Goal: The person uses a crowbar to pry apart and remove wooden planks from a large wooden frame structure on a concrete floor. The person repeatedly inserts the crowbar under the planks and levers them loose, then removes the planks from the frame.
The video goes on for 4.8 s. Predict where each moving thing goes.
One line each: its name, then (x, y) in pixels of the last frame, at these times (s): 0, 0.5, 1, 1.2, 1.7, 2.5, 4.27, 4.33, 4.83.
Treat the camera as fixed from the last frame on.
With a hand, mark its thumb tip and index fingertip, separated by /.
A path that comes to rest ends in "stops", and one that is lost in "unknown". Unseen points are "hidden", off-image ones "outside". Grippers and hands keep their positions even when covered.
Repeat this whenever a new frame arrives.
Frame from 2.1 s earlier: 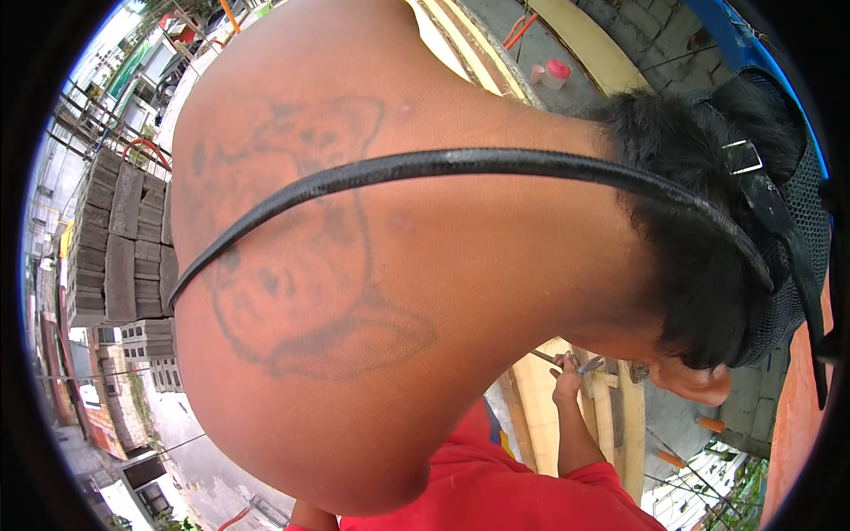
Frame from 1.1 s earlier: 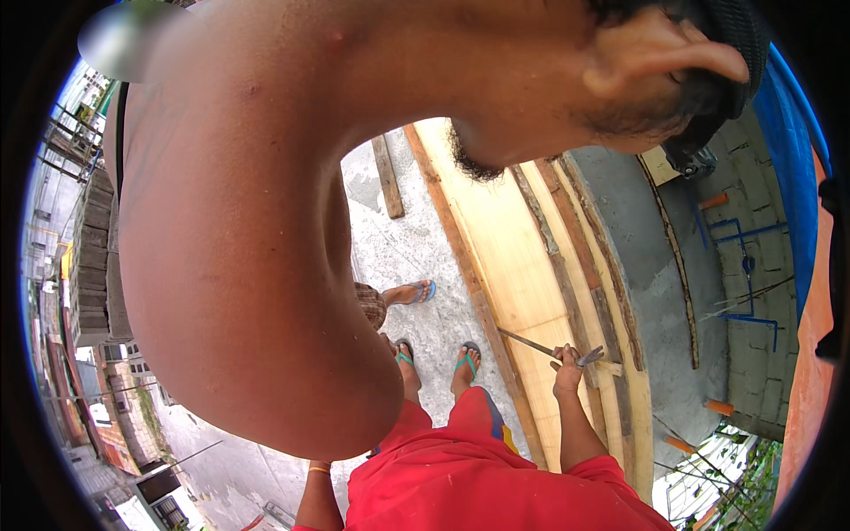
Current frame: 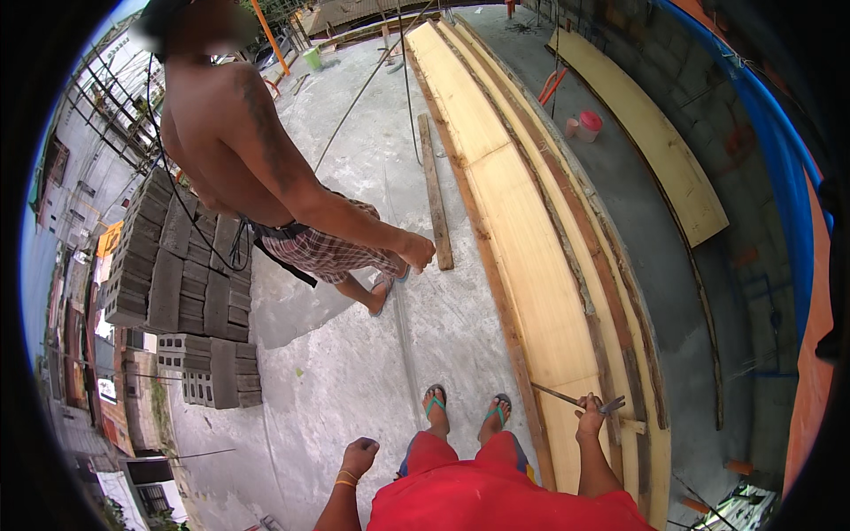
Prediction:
metal crowbar: (568, 398) (565, 397) (566, 385) (565, 384) (568, 384) (569, 384) (597, 377) (598, 378) (572, 419)
left hand: (376, 444)/(373, 444) (375, 446)/(373, 447) (377, 452)/(372, 452) (378, 455)/(375, 456) (379, 452)/(375, 453) (356, 413)/(357, 382) (391, 453)/(387, 453) (396, 450)/(393, 449) (390, 426)/(386, 424)
right hand: (591, 393)/(585, 403) (589, 389)/(585, 398) (587, 370)/(581, 373) (588, 366)/(581, 371) (596, 366)/(597, 362) (595, 365)/(594, 367) (659, 369)/(650, 377) (661, 371)/(653, 378) (582, 403)/(569, 416)

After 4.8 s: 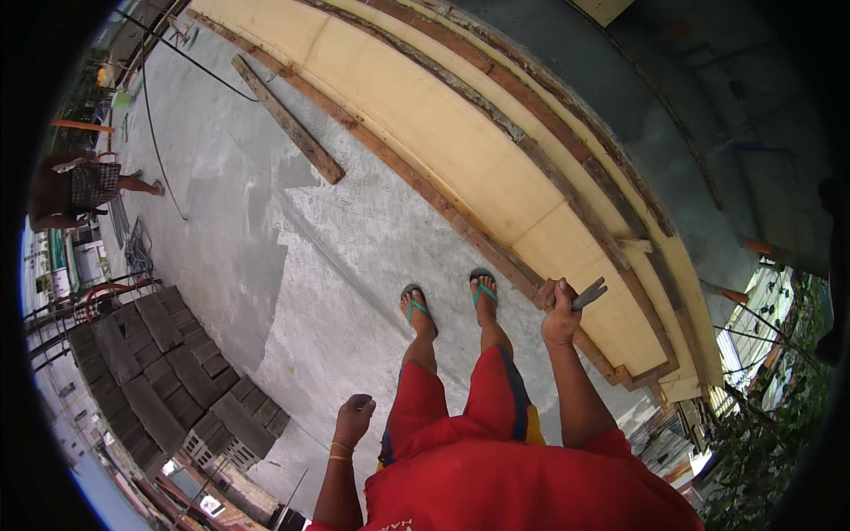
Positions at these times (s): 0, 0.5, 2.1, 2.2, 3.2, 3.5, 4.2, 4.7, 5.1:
metal crowbar: (564, 300) (531, 271) (546, 273) (547, 273) (575, 295) (582, 308) (567, 385) (497, 384) (455, 411)
left hand: (372, 403)/(368, 401) (326, 389)/(327, 389) (339, 392)/(338, 389) (339, 390)/(337, 387) (342, 384)/(343, 382) (339, 367)/(339, 366) (277, 268)/(279, 272) (306, 266)/(304, 264) (418, 333)/(406, 340)
right hand: (567, 274)/(559, 297) (571, 257)/(562, 279) (569, 247)/(567, 264) (567, 247)/(565, 264) (623, 278)/(605, 295) (632, 297)/(613, 312) (646, 405)/(604, 438) (505, 395)/(489, 418) (423, 448)/(426, 454)

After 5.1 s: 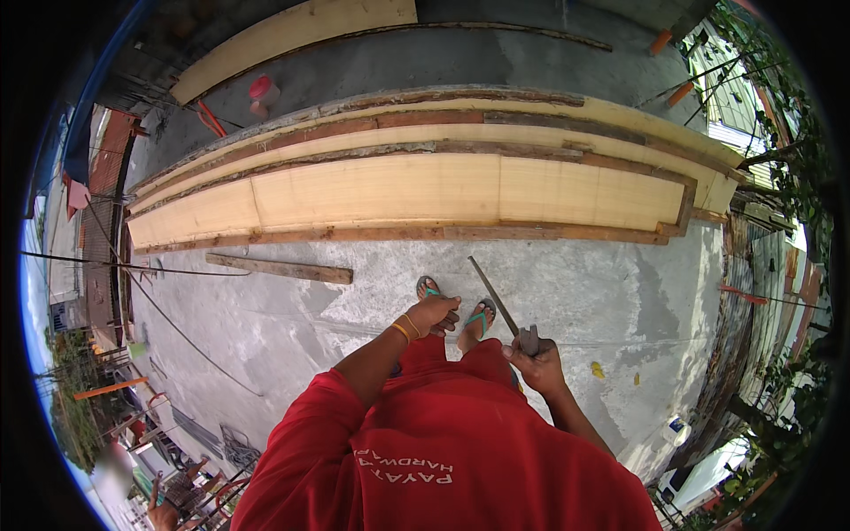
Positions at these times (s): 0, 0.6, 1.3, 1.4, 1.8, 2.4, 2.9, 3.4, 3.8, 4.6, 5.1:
metal crowbar: (502, 308) (447, 311) (445, 299) (445, 289) (427, 283) (410, 261) (383, 248) (412, 263) (447, 282) (580, 283) (605, 229)
long reddish wooden plank: (299, 235) (299, 235) (299, 235) (299, 235) (325, 225) (301, 254) stops
left hand: (460, 300)/(459, 313) (449, 310)/(455, 314) (444, 285)/(449, 289) (446, 272)/(451, 278) (441, 278)/(442, 280) (394, 292)/(397, 294) (327, 336)/(332, 341) (344, 331)/(350, 333) (376, 374)/(380, 376) (372, 330)/(375, 331) (366, 324)/(369, 325)
right hand: (504, 348)/(514, 357) (456, 407)/(463, 399) (437, 366)/(445, 365) (437, 345)/(446, 340) (394, 324)/(411, 332) (420, 274)/(427, 291) (392, 233)/(402, 242) (416, 258)/(423, 264) (454, 296)/(464, 306) (599, 253)/(598, 278) (644, 198)/(638, 220)

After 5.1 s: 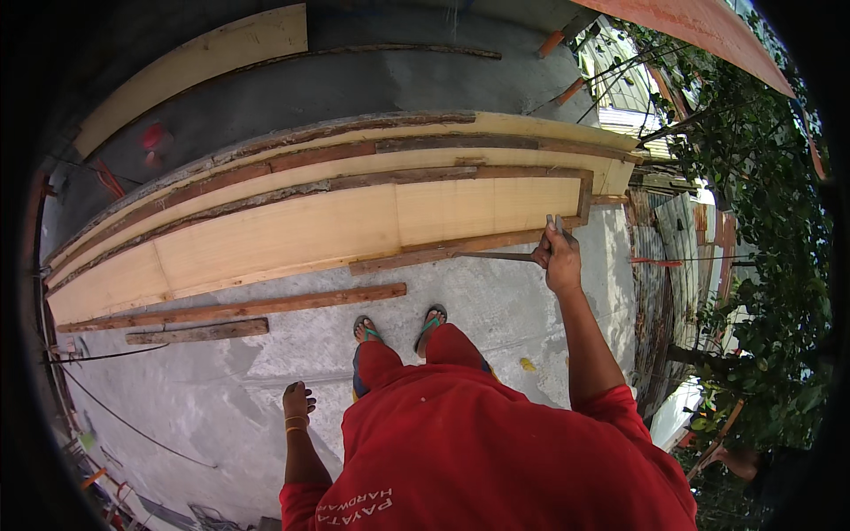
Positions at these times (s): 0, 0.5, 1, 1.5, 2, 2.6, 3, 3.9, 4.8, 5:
metal crowbar: (515, 256) (525, 221) (488, 214) (461, 168) (453, 166) (479, 224) (509, 154) (528, 189) (493, 160) (507, 190)
left hand: (299, 382)/(302, 382) (359, 388)/(360, 387) (406, 372)/(398, 372) (447, 341)/(430, 341) (472, 337)/(453, 339) (446, 339)/(430, 339) (469, 340)/(451, 341) (474, 341)/(455, 343) (471, 338)/(455, 342) (465, 341)/(449, 345)
right hand: (550, 222)/(547, 242) (523, 198)/(522, 215) (510, 174)/(508, 191) (476, 92)/(479, 101) (460, 94)/(460, 99) (519, 207)/(519, 216) (543, 87)/(543, 94) (552, 159)/(544, 159) (494, 124)/(497, 134) (533, 175)/(530, 182)

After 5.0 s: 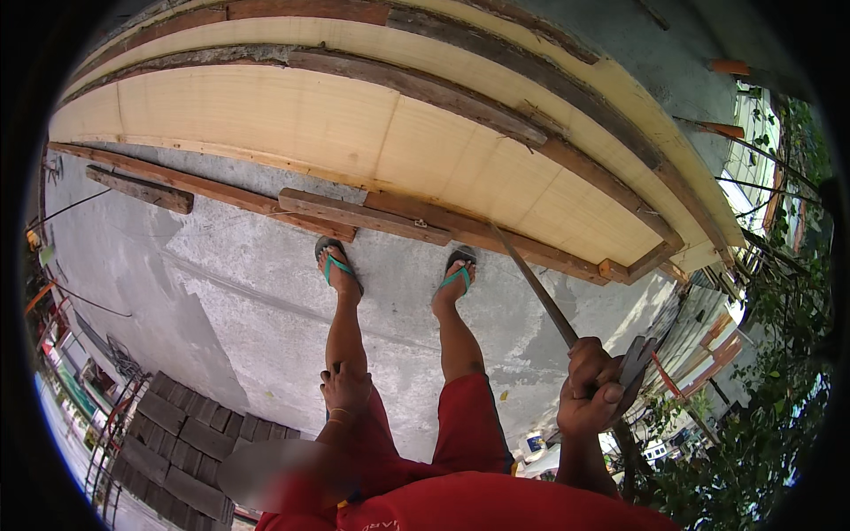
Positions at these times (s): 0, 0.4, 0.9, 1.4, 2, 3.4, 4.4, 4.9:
metal crowbar: (555, 315) (663, 204) (611, 177) (656, 285) (637, 202) (547, 298) (549, 268) (592, 311)
medium reddish wooden plank: (491, 238) (500, 239) (500, 239) (505, 247) (482, 243) (482, 243) (482, 243) (525, 259)
left hand: (366, 379)/(346, 368) (365, 377)/(346, 366) (375, 379)/(355, 369) (362, 375)/(346, 365) (374, 376)/(356, 370) (467, 297)/(468, 302) (468, 231)/(475, 249) (527, 318)/(531, 333)
right hand: (644, 359)/(622, 338) (790, 174)/(779, 179) (656, 95)/(656, 98) (709, 268)/(697, 266) (682, 123)/(672, 132) (477, 313)/(485, 307) (535, 255)/(528, 254) (572, 307)/(567, 309)

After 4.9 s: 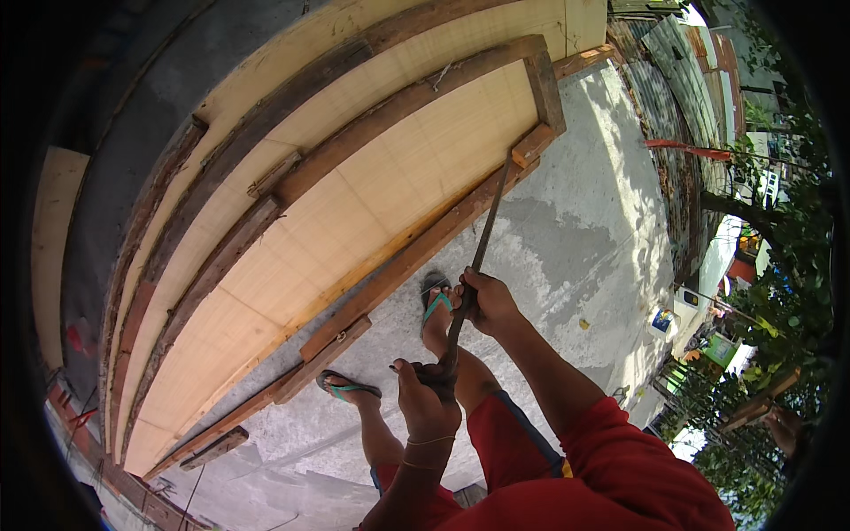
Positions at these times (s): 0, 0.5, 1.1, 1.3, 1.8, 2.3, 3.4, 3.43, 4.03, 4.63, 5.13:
metal crowbar: (479, 255) (380, 268) (402, 237) (454, 265) (439, 279) (424, 296) (281, 382) (286, 381) (415, 307) (393, 297) (366, 381)
medium reddish wooden plank: (425, 247) (420, 246) (420, 246) (413, 262) stops
left hand: (388, 361)/(413, 365) (263, 344)/(280, 357) (296, 284)/(313, 293) (367, 342)/(388, 347) (353, 370)/(371, 374) (388, 422)/(406, 420) (340, 505)/(339, 501) (341, 506)/(340, 501) (394, 479)/(389, 474) (392, 502)/(390, 498) (411, 517)/(417, 512)
right hand: (464, 269)/(458, 280) (353, 284)/(340, 296) (386, 240)/(375, 249) (447, 266)/(438, 277) (422, 295)/(416, 305) (417, 337)/(412, 354) (332, 412)/(353, 415) (331, 409)/(352, 412) (480, 358)/(495, 364) (457, 341)/(476, 347) (467, 413)/(487, 421)

